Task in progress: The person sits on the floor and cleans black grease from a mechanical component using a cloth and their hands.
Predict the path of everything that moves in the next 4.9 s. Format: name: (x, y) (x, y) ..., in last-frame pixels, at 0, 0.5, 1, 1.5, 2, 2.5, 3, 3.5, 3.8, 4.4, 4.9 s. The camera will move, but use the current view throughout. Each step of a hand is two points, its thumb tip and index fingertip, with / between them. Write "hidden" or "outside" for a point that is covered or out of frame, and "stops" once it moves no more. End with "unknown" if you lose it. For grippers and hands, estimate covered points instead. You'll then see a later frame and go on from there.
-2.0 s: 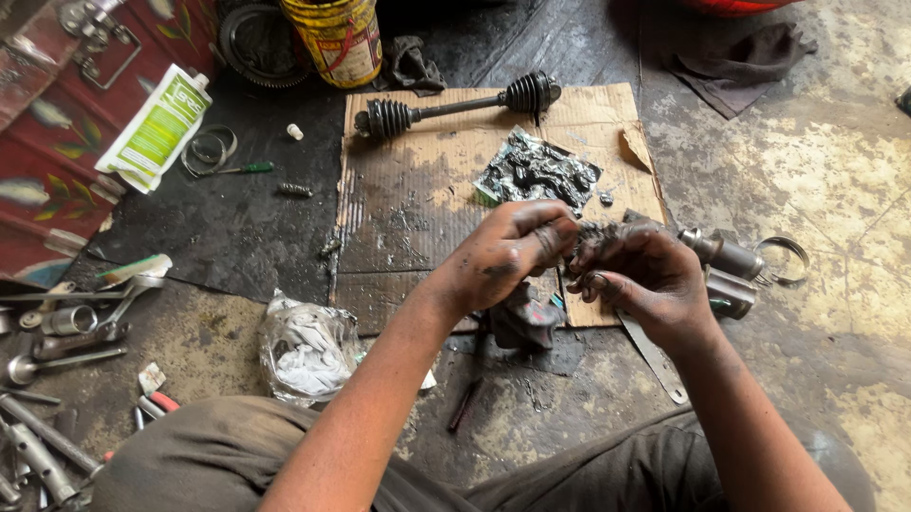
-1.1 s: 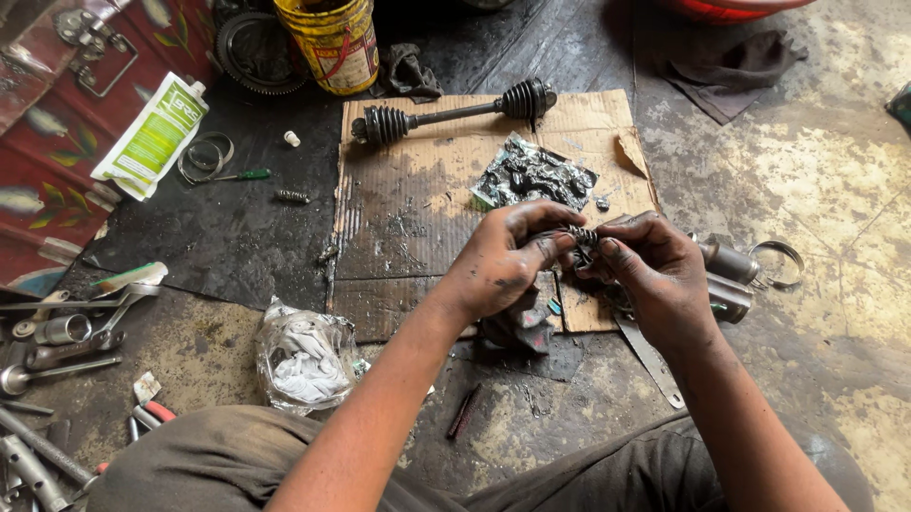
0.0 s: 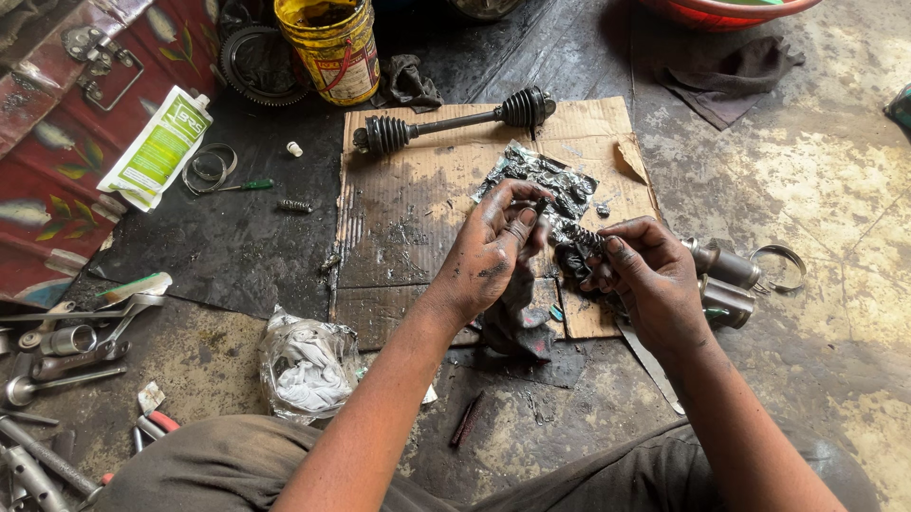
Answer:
small greasy coil spring: (589, 240) (583, 241) (587, 242) (577, 235) (577, 247) (581, 253) (587, 263) (592, 261) (593, 257) (587, 247) (594, 237)
dark rag with red marks: (515, 310) (517, 303) (525, 326) (529, 323) (532, 333) (533, 335) (532, 337) (541, 336) (544, 335) (535, 330) (540, 336)
left hand: (537, 211)/(551, 202) (528, 229)/(534, 204) (561, 248)/(570, 235) (553, 243)/(554, 228) (554, 249)/(566, 242) (548, 262)/(577, 238) (582, 277)/(586, 254) (579, 283)/(591, 251) (594, 279)/(578, 246) (568, 263)/(576, 246) (570, 267)/(576, 266)
right hand: (614, 244)/(607, 239) (609, 245)/(603, 237) (611, 244)/(608, 243) (597, 251)/(600, 239) (588, 255)/(589, 244) (602, 249)/(595, 250) (599, 249)/(595, 255) (616, 243)/(591, 247) (618, 242)/(605, 247) (604, 250)/(600, 246) (605, 247)/(600, 246)

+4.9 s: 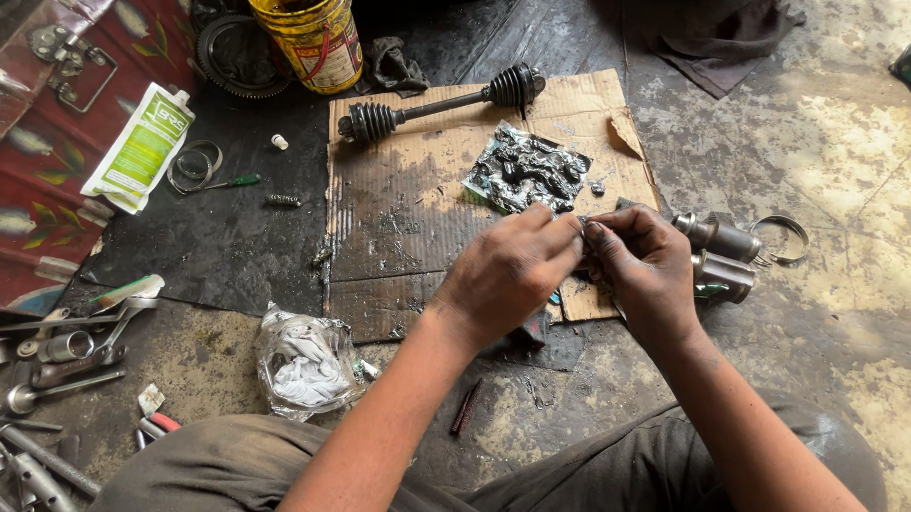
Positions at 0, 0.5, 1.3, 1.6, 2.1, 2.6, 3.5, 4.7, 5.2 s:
small greasy coil spring: (584, 222) (590, 211) (563, 229) (558, 233) (542, 243) (553, 240) (579, 213) hidden (593, 209)
dark rag with red marks: (530, 327) (524, 320) (512, 304) (511, 303) (516, 312) (518, 318) (522, 325) (526, 329) (514, 326)
left hand: (558, 254)/(564, 253) (544, 238)/(558, 224) (514, 201)/(531, 183) (518, 207)/(521, 191) (534, 224)/(537, 207) (530, 241)/(540, 228) (529, 234)/(548, 214) (562, 245)/(585, 227) (525, 229)/(555, 218)
right hand: (595, 231)/(590, 231) (622, 211)/(617, 216) (582, 234)/(583, 227) (572, 248)/(578, 231) (561, 260)/(569, 237) (559, 256)/(570, 238) (596, 231)/(609, 219) (587, 242)/(587, 238) (619, 223)/(610, 217)

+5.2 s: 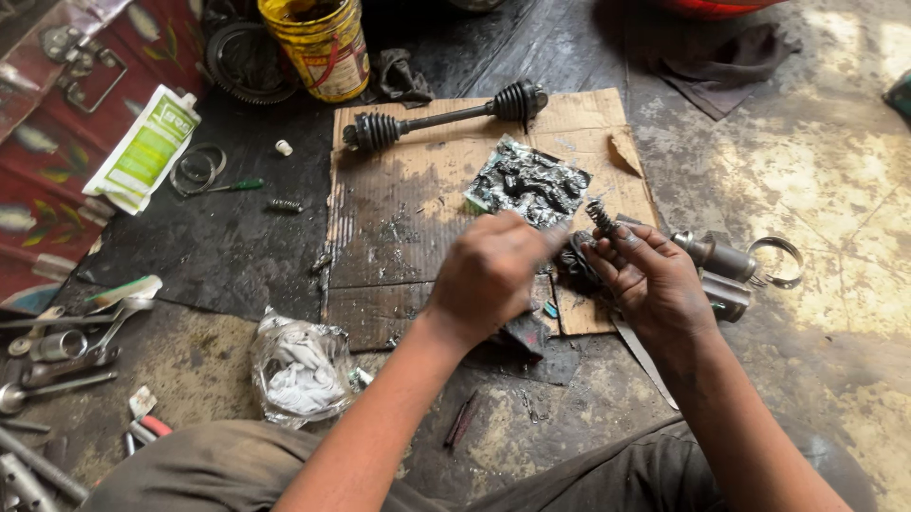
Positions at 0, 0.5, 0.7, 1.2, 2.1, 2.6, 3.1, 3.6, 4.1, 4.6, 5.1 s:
small greasy coil spring: (601, 219) (584, 238) (567, 240) (567, 244) (588, 224) (571, 244) (577, 239) (598, 223) (578, 229) (560, 234) (544, 239)
dark rag with red marks: (521, 333) (518, 308) (517, 309) (526, 328) (532, 333) (528, 327) (531, 338) (529, 335) (531, 285) (542, 307) (547, 289)
left hand: (535, 237)/(565, 227) (527, 210)/(507, 171) (524, 209)/(508, 173) (546, 243)/(566, 200) (549, 234)/(565, 216) (551, 243)/(567, 205) (574, 258)/(593, 241) (551, 240)/(575, 198) (537, 217)/(540, 181) (559, 244)/(539, 206) (549, 245)/(542, 242)
right hand: (626, 234)/(618, 228) (599, 243)/(599, 237) (585, 255)/(593, 238) (580, 260)/(585, 240) (604, 244)/(614, 229) (583, 262)/(588, 241) (590, 255)/(595, 238) (615, 240)/(623, 223) (602, 248)/(605, 234) (570, 255)/(561, 240) (591, 238)/(574, 232)

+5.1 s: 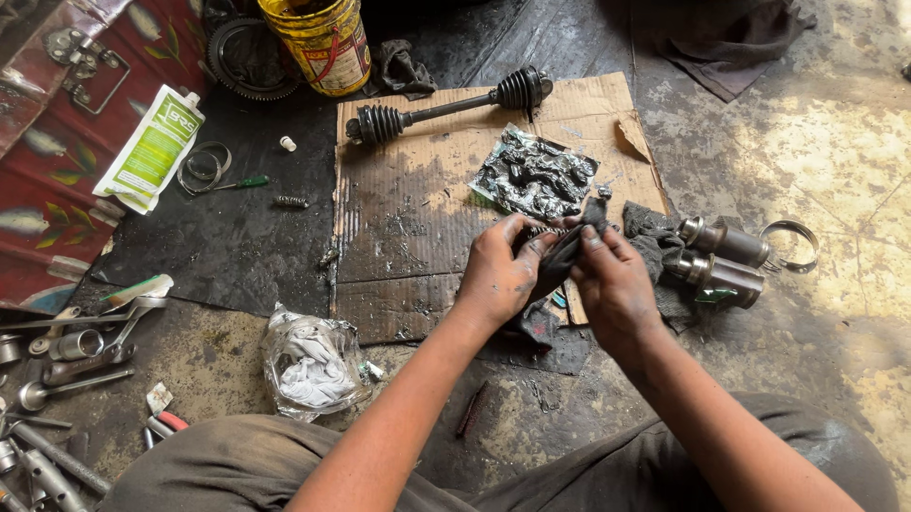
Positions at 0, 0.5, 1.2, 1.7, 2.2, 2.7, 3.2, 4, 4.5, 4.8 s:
small greasy coil spring: (544, 232) (552, 234) (539, 229) (556, 234) (574, 239) (568, 231) (562, 224) (547, 228) (539, 230) (542, 255)
dark rag with red marks: (548, 282) (549, 291) (544, 304) (552, 308) (554, 303) (565, 290) (554, 290) (560, 284) (573, 274) (547, 309)
left hand: (550, 238)/(543, 235) (544, 241)/(549, 229) (539, 233)/(534, 234) (570, 243)/(553, 268) (566, 237)/(561, 269) (539, 216)/(537, 252) (552, 226)/(552, 253) (543, 229)/(525, 228) (515, 250)/(520, 239) (521, 264)/(525, 258)
right hand: (592, 230)/(574, 223) (593, 229)/(602, 218) (551, 267)/(549, 234) (572, 251)/(580, 241) (580, 256)/(589, 243) (606, 225)/(603, 224) (575, 237)/(563, 236) (592, 236)/(574, 236) (631, 220)/(608, 205) (573, 256)/(556, 233)

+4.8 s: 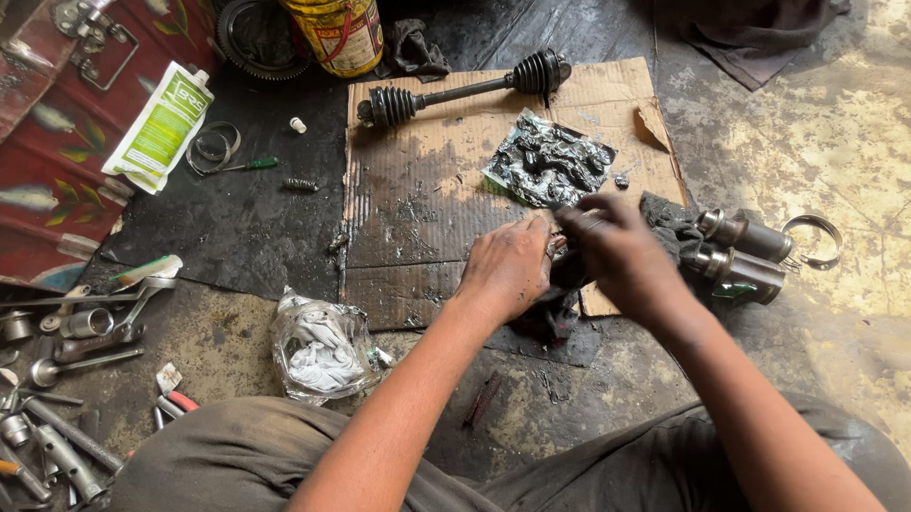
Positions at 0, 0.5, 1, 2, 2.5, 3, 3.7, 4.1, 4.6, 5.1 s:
dark rag with red marks: (558, 296) (549, 302) (558, 301) (548, 294) (551, 295) (556, 294) (543, 253) (544, 270) (544, 284) (553, 272)
left hand: (531, 251)/(536, 245) (547, 236)/(545, 258) (545, 255)/(550, 249) (540, 217)/(548, 224) (546, 252)/(536, 240) (561, 259)/(554, 248) (521, 225)/(542, 197) (533, 237)/(544, 206) (543, 245)/(556, 237) (540, 226)/(551, 236)
right hand: (585, 243)/(568, 219) (561, 260)/(565, 238) (566, 265)/(564, 242) (560, 244)/(556, 219) (561, 232)/(550, 241) (579, 225)/(575, 222) (599, 203)/(587, 193) (580, 227)/(567, 213) (575, 235)/(568, 222) (565, 225)/(566, 229)

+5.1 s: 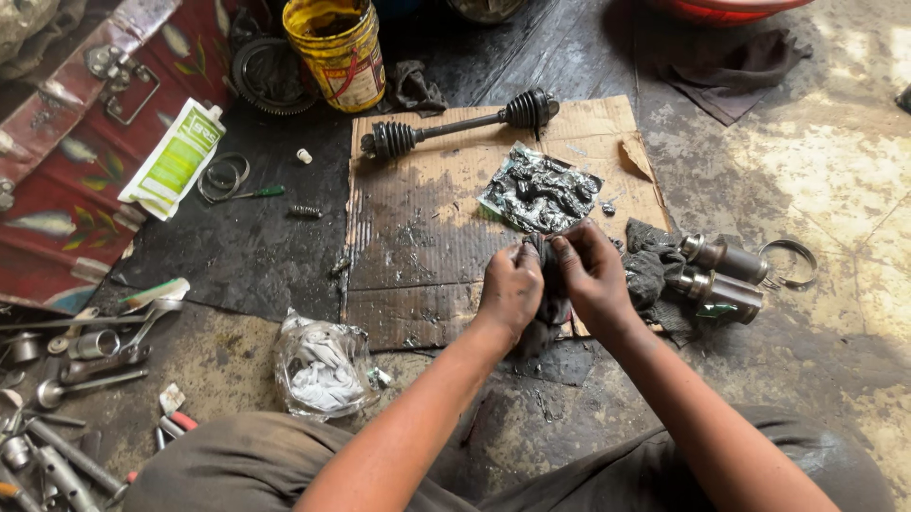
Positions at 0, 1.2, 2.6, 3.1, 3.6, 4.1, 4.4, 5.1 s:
dark rag with red marks: (547, 292) (540, 282) (526, 276) (530, 297) (533, 291) (539, 279) (531, 291) (534, 292)
left hand: (533, 248)/(544, 258) (540, 234)/(540, 243) (514, 226)/(509, 221) (545, 241)/(536, 243) (538, 238)/(532, 240) (532, 238)/(526, 237) (534, 243)/(529, 239) (537, 248)/(531, 240)
right hand: (557, 247)/(558, 250) (583, 236)/(580, 222) (575, 243)/(578, 228) (562, 258)/(562, 236) (579, 238)/(579, 236) (601, 223)/(597, 222) (561, 253)/(555, 229) (573, 241)/(559, 233)

